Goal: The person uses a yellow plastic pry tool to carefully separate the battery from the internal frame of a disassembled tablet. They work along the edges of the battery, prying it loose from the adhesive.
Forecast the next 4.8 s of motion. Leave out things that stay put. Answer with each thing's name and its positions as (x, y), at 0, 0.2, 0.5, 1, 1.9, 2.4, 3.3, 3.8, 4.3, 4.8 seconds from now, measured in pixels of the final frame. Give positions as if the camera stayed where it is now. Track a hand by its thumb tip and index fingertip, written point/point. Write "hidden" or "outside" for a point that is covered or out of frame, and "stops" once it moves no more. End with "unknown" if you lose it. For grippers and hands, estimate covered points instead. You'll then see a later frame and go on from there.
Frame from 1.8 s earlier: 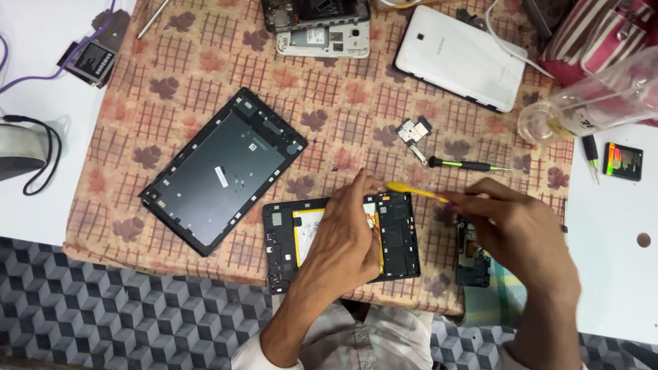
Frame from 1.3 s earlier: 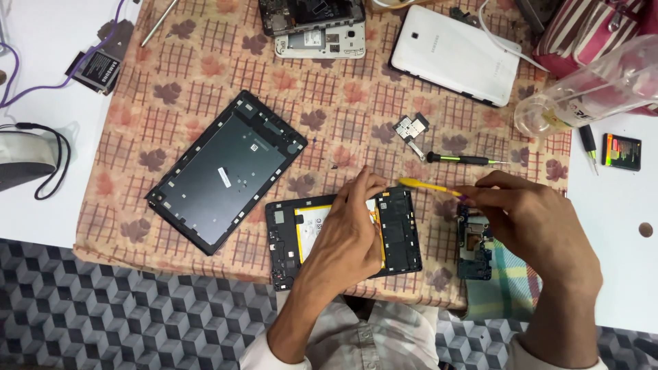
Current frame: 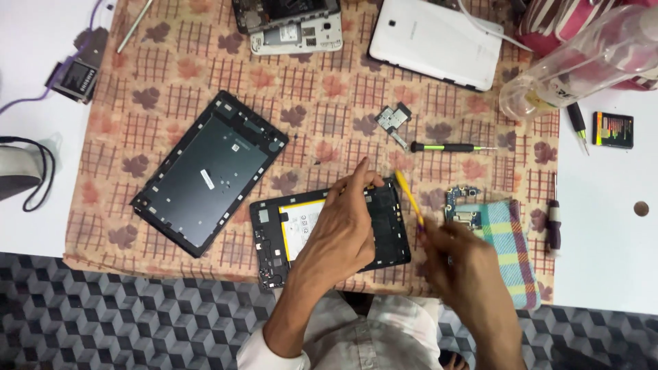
yellow toothbrush-like plastic tool: (416, 210) (417, 222) (422, 240) (416, 216) (427, 220) (427, 228) (425, 224) (427, 238) (419, 241) (419, 245)
right hand: (426, 249)/(425, 233) (425, 259)/(423, 239) (430, 270)/(424, 248) (432, 266)/(423, 249) (446, 254)/(439, 235) (439, 258)/(434, 245) (436, 250)/(435, 255) (437, 266)/(425, 254) (431, 278)/(422, 264) (429, 280)/(426, 270)

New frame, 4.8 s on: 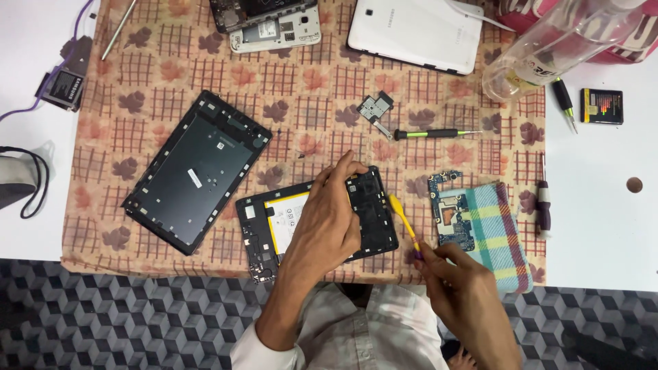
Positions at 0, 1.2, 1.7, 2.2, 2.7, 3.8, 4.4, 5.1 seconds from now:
yellow toothbrush-like plastic tool: (410, 231) (418, 246) (421, 251) (406, 227) (411, 253) (419, 260) (393, 259) (400, 260)
right hand: (421, 266)/(418, 257) (439, 278)/(426, 261) (440, 286)/(428, 269) (422, 262)/(420, 256) (427, 288)/(421, 276) (440, 294)/(431, 274) (405, 288)/(402, 271) (408, 286)/(405, 261)

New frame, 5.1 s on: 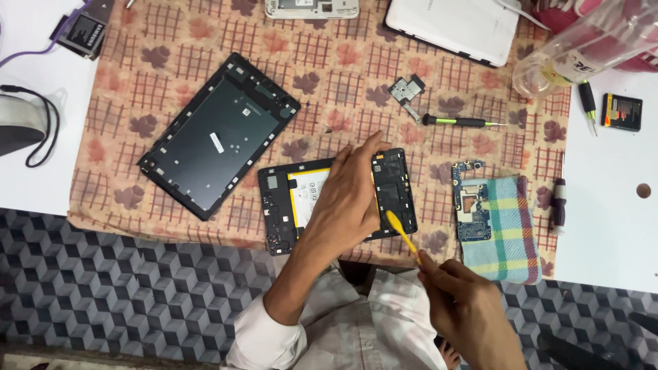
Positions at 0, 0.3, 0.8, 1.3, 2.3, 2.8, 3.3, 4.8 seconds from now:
yellow toothbrush-like plastic tool: (410, 245) (413, 234) (410, 259) (430, 242) (412, 242) (415, 251) stops
right hand: (417, 270)/(416, 247) (429, 266)/(422, 242) (425, 294)/(414, 262) (474, 265)/(433, 247) (428, 275)/(421, 257) (426, 278)/(425, 257) (420, 276)/(423, 257) (420, 276)/(416, 264)

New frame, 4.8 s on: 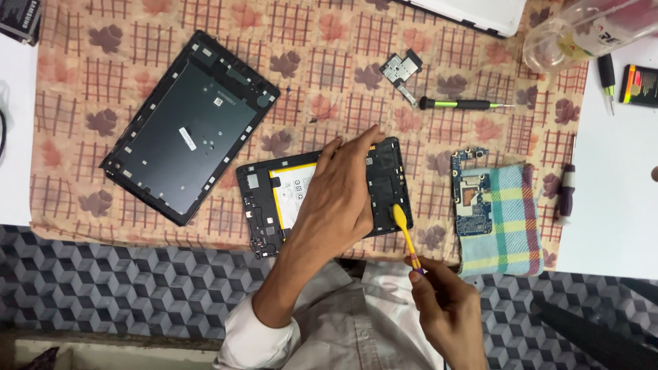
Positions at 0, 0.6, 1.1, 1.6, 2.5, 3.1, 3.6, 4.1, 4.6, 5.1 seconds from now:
yellow toothbrush-like plastic tool: (410, 247) (401, 246) (399, 252) (416, 234) (414, 220) (423, 213) (400, 224) (395, 218) (401, 210) (400, 241)
left hand: (358, 193)/(372, 130) (358, 191)/(371, 127) (358, 191)/(370, 127) (360, 191)/(367, 168) (364, 197)/(360, 182) stops
right hand: (411, 274)/(408, 260) (405, 271)/(390, 271) (407, 280)/(407, 264) (432, 263)/(429, 243) (441, 247)/(432, 226) (447, 231)/(433, 208) (407, 252)/(410, 234) (407, 250)/(402, 223) (416, 244)/(413, 215) (414, 272)/(410, 245)

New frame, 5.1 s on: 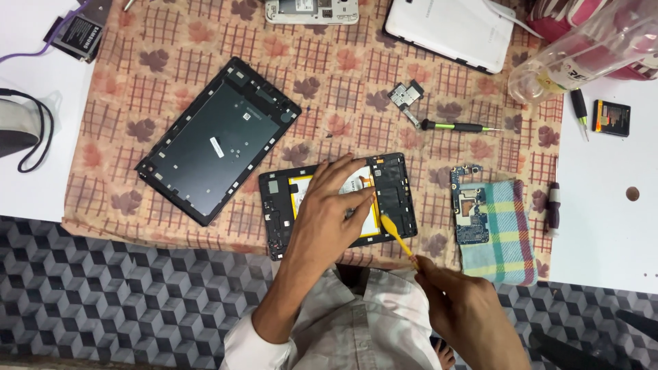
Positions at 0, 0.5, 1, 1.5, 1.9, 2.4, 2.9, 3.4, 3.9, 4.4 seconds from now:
yellow toothbrush-like plastic tool: (406, 250) (407, 259) (410, 263) (424, 253) (422, 229) (421, 238) (419, 244) (422, 233) (418, 216) (418, 217)
right hand: (419, 278)/(415, 254) (420, 292)/(417, 266) (424, 293)/(421, 273) (449, 273)/(439, 259) (436, 260)/(437, 238) (425, 270)/(429, 250) (421, 274)/(427, 255) (425, 264)/(429, 245) (423, 249)/(424, 233) (428, 255)/(426, 235)

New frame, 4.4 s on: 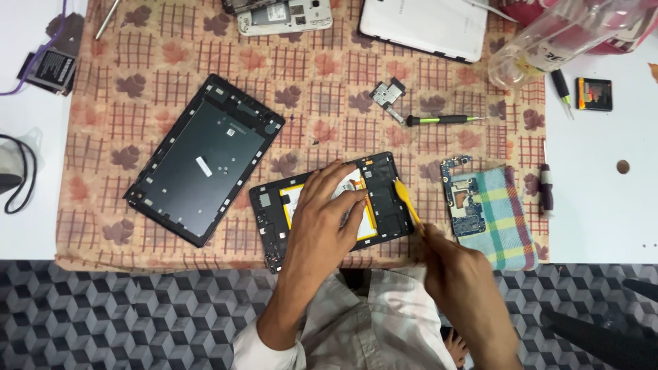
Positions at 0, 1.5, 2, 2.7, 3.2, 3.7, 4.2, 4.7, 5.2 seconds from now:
yellow toothbrush-like plastic tool: (414, 216) (417, 234) (402, 227) (390, 217) (381, 206) (380, 186) (384, 187) (365, 178) (377, 183)
right hand: (428, 254)/(424, 233) (426, 267)/(427, 241) (414, 262)/(410, 236) (406, 251)/(398, 227) (398, 245)/(381, 200) (402, 221)/(393, 184) (408, 230)/(392, 186) (393, 226)/(377, 180) (398, 226)/(384, 181)

